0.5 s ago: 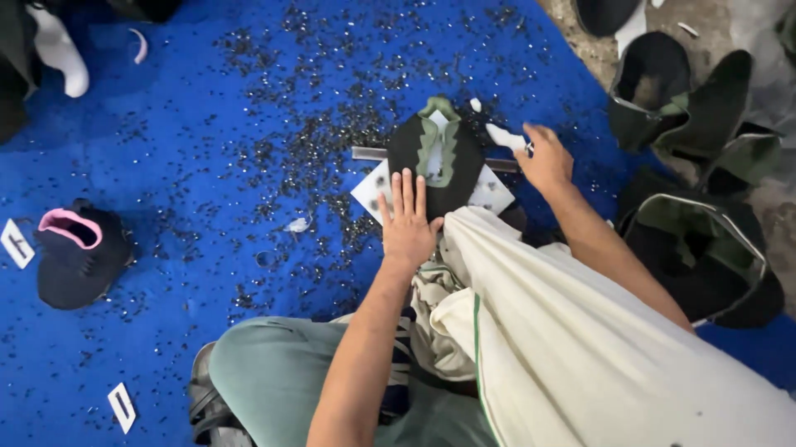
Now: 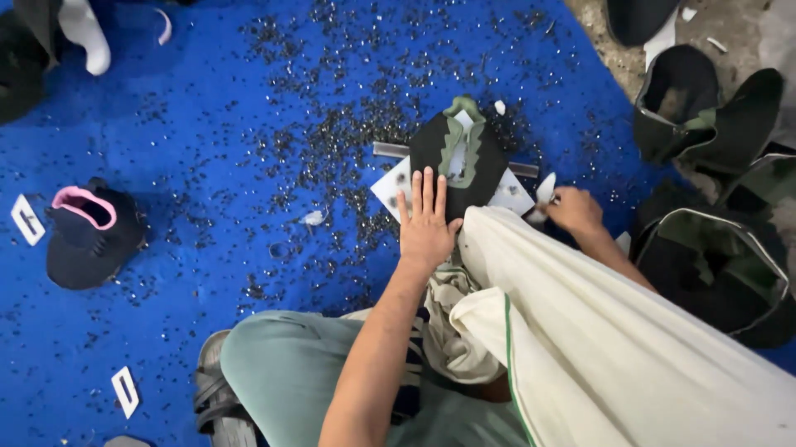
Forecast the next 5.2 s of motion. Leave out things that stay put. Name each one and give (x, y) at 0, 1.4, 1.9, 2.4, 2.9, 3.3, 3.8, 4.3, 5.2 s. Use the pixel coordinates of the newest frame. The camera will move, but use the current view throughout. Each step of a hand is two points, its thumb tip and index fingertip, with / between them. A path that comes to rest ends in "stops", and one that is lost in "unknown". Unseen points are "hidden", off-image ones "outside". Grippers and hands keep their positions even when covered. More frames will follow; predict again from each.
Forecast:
flat metal striking bar with wrapped handle: (414, 348) (405, 294) (444, 221) (411, 314) (405, 313) (423, 246) (407, 182) (417, 204) (373, 339)
thin metal hole punch: (553, 200) (462, 154) (455, 185) (463, 149) (462, 135) (470, 115) (473, 107) (491, 101) (436, 141)
curved white scrap piece: (545, 191) (583, 166) stops
left hand: (462, 221)/(439, 174) (422, 344)/(387, 295) (452, 263)/(430, 240) (463, 259)/(432, 245) (461, 243)/(436, 232) (458, 239)/(426, 226) (455, 236)/(427, 228) (439, 259)/(415, 243) (443, 265)/(410, 253)
right hand: (541, 205)/(554, 198) (457, 165)/(457, 165) (454, 182)/(444, 171) (457, 156)/(451, 156) (457, 137)/(453, 138) (468, 110)/(462, 117) (473, 99)/(465, 105) (483, 98)/(475, 108) (429, 144)/(423, 146)

